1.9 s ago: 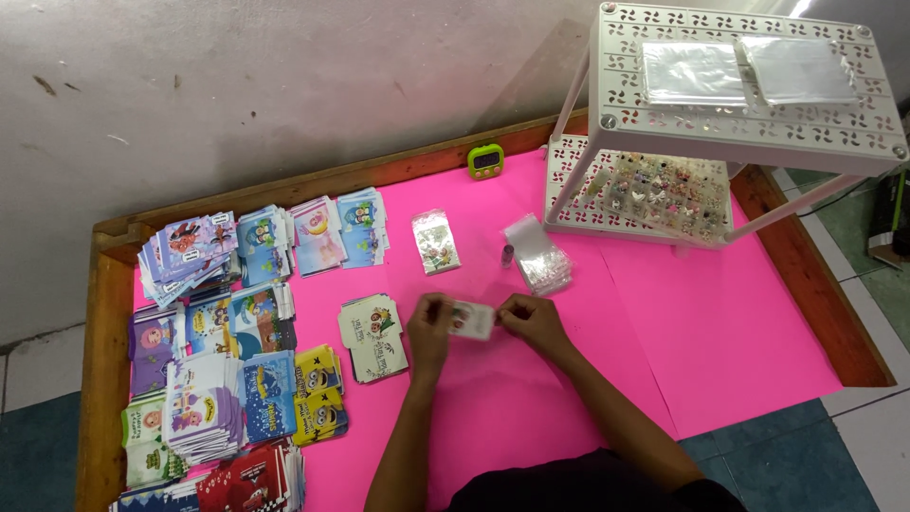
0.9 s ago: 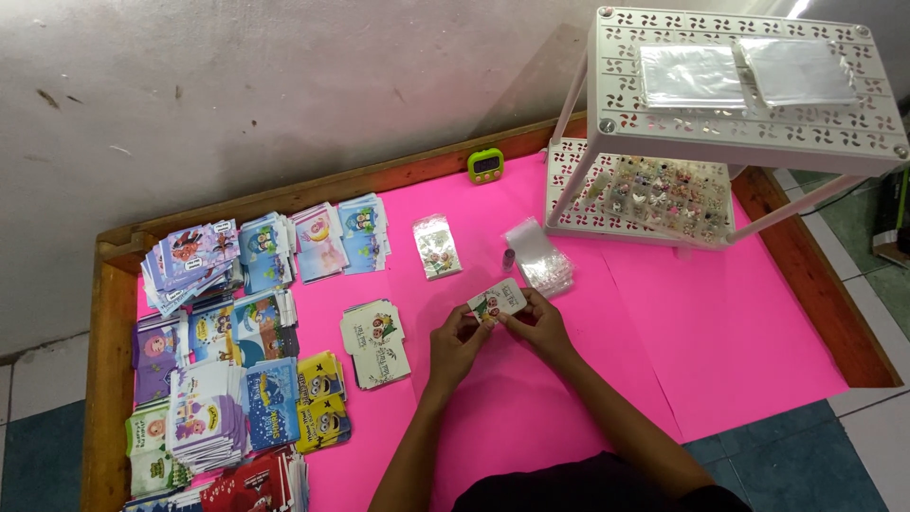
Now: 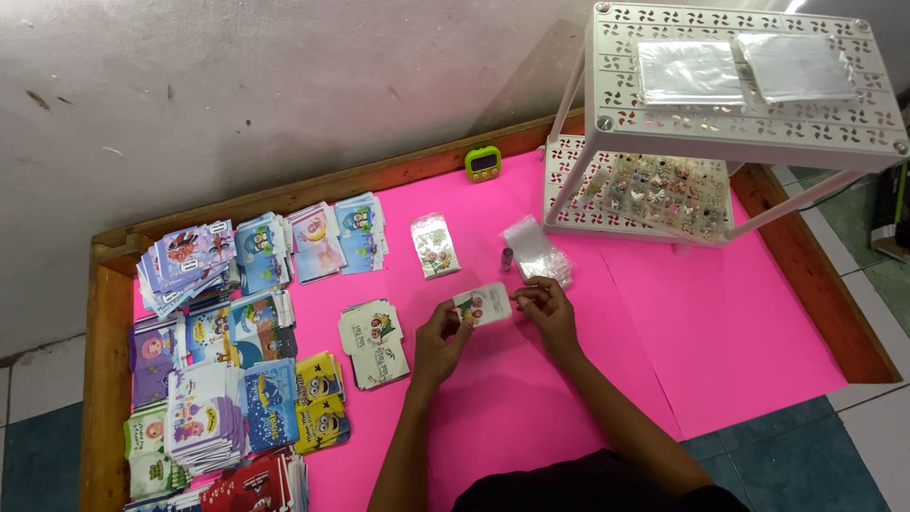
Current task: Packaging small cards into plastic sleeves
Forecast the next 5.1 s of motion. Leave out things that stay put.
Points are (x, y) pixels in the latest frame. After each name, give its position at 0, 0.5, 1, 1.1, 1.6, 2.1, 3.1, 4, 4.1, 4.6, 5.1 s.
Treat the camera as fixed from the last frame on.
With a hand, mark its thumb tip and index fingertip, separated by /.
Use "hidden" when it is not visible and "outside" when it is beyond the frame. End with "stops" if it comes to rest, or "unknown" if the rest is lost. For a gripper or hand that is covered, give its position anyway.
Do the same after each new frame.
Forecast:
folded cream cartoon envelope: (482, 304) (500, 330) (500, 335) (499, 337) (494, 337) (455, 325) (491, 306) (472, 298) (482, 305) (491, 305) (495, 310)
left hand: (468, 319)/(464, 302) (487, 318)/(483, 308) (492, 318)/(491, 315) (490, 318)/(488, 316) (476, 312)/(477, 318) (431, 304)/(438, 306) (479, 312)/(477, 311) (464, 308)/(458, 303) (473, 313)/(465, 302) (489, 323)/(486, 307) (491, 320)/(490, 305)
right hand: (521, 301)/(526, 283) (500, 316)/(498, 312) (496, 319)/(494, 319) (496, 322)/(493, 320) (497, 326)/(496, 326) (509, 321)/(507, 319) (489, 322)/(495, 310) (525, 311)/(525, 301) (542, 295)/(538, 290) (524, 282)/(532, 264) (541, 295)/(553, 266)

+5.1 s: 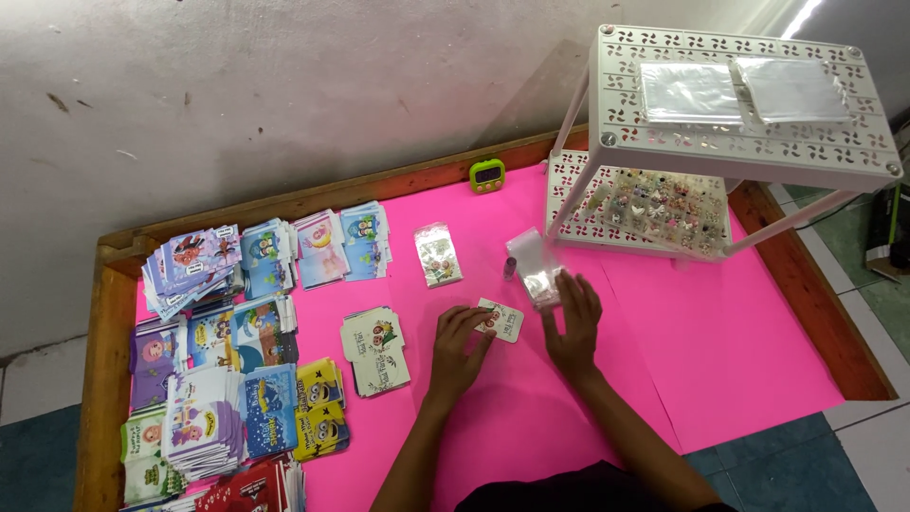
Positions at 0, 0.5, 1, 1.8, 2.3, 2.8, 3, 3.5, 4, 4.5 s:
folded cream cartoon envelope: (498, 320) (493, 321) (493, 325) (504, 315) (494, 320) (492, 322) (490, 325) (480, 315) (484, 308) (486, 309)
clear plastic sleeve: (536, 272) (484, 314) (451, 308) (439, 306) (444, 306) (446, 308) (447, 308) (454, 305) (484, 307) (490, 309)
left hand: (493, 330)/(492, 316) (462, 317)/(470, 308) (453, 312)/(459, 304) (447, 309)/(453, 306) (457, 309)/(461, 303) (462, 312)/(466, 304) (466, 315)/(466, 303) (456, 311)/(454, 297) (477, 319)/(468, 304) (472, 320)/(470, 320)
right hand: (543, 306)/(555, 277) (500, 340)/(501, 308) (494, 332)/(501, 311) (517, 314)/(517, 304) (509, 320)/(507, 308) stops

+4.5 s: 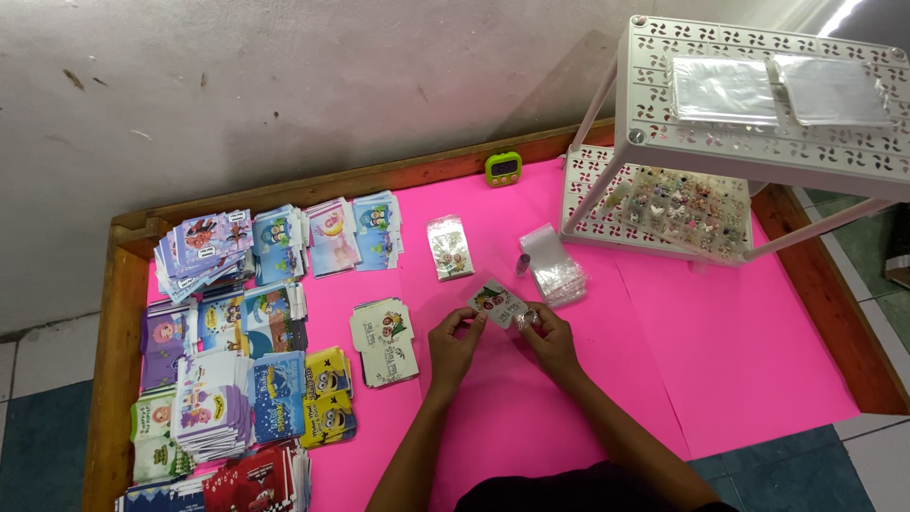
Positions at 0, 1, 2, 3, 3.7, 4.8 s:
left hand: (484, 315)/(481, 314) (491, 319)/(488, 321) (474, 311)/(471, 293) (487, 318)/(484, 312) stops

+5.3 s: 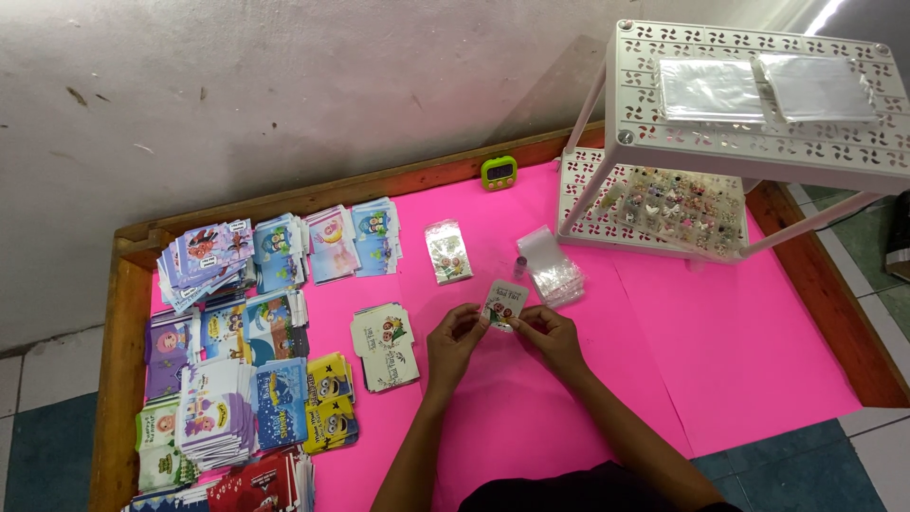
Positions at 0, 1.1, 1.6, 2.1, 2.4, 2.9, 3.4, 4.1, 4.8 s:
folded cream cartoon envelope: (503, 306) (490, 319) (493, 310) (492, 306) (492, 306) (491, 319) (479, 298) (447, 259) (450, 257)
clear plastic sleeve: (505, 302) (496, 318) (497, 308) (496, 306) (496, 306) (496, 318) (477, 292) (444, 252) (448, 250)
left hand: (489, 319)/(479, 307) (474, 312)/(472, 304) (478, 320)/(466, 292) (476, 314)/(462, 299) (474, 314)/(464, 298) (472, 320)/(471, 310) (473, 317)/(464, 314) (455, 309)/(450, 301) (457, 310)/(453, 301)
right hand: (511, 324)/(515, 322) (521, 316)/(533, 292) (521, 315)/(544, 286) (520, 315)/(544, 285) (521, 315)/(544, 285) (520, 318)/(540, 287) (494, 314)/(496, 307) (460, 273)/(468, 262) (469, 270)/(476, 264)

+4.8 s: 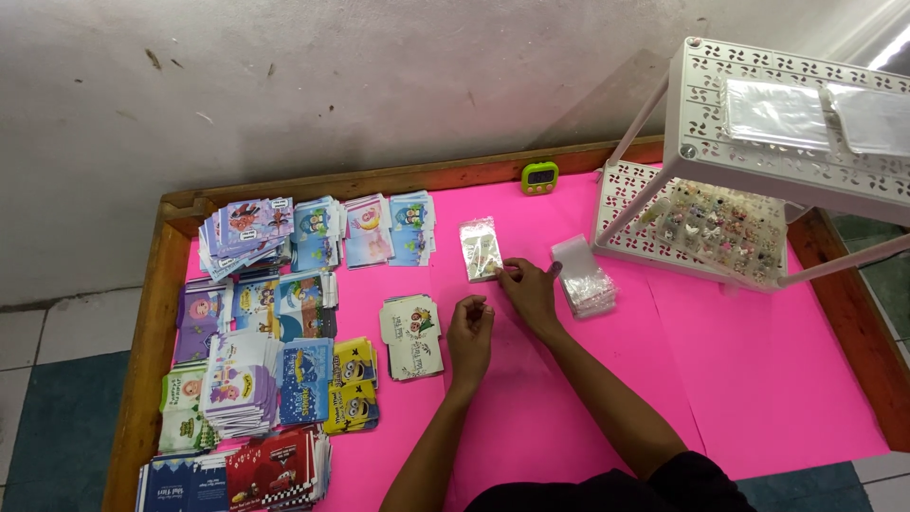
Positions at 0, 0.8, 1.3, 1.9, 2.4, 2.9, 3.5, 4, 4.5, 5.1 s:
unfolded cream envelope with white back: (412, 337) (412, 337) (414, 330) (414, 331) (501, 342) (506, 337) (497, 325) (501, 322) (497, 323) (493, 324)
small glue stick: (555, 269) (555, 269) (555, 269) (555, 269) (555, 269) (551, 273) (550, 344) (537, 371) (546, 348) (535, 323)
left hand: (488, 308)/(485, 299) (447, 321)/(384, 300) (450, 335)/(402, 312) (422, 330)/(423, 333) (501, 319)/(500, 314) (525, 355)/(523, 331) (509, 337)/(516, 324) stops
right hand: (499, 271)/(506, 266) (506, 341)/(508, 334) (508, 340)/(510, 334) (510, 340)/(511, 333) (565, 318)/(568, 307) (545, 279)/(561, 270) (541, 342)/(541, 327) (525, 370)/(523, 356) (535, 347)/(535, 337) (526, 323)/(525, 311)

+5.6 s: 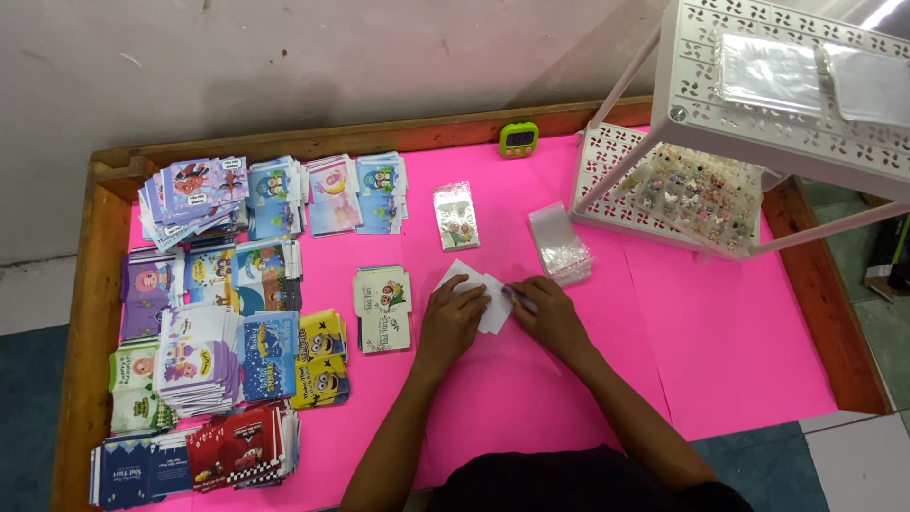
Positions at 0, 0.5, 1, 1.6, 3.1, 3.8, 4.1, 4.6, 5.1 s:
small glue stick: (522, 300) (527, 315) (522, 308) (506, 290) (515, 295) (501, 289) (527, 319) (530, 312) (510, 294)
left hand: (482, 305)/(488, 299) (480, 305)/(487, 301) (481, 304)/(472, 287) (482, 304)/(470, 280) (482, 306)/(482, 292) stops
right hand: (511, 300)/(509, 286) (519, 321)/(516, 305) (511, 310)/(511, 298) (497, 291)/(494, 279) (505, 296)/(503, 284) (493, 290)/(489, 277) (520, 324)/(517, 310) (522, 315)/(522, 301) (501, 296)/(500, 285)

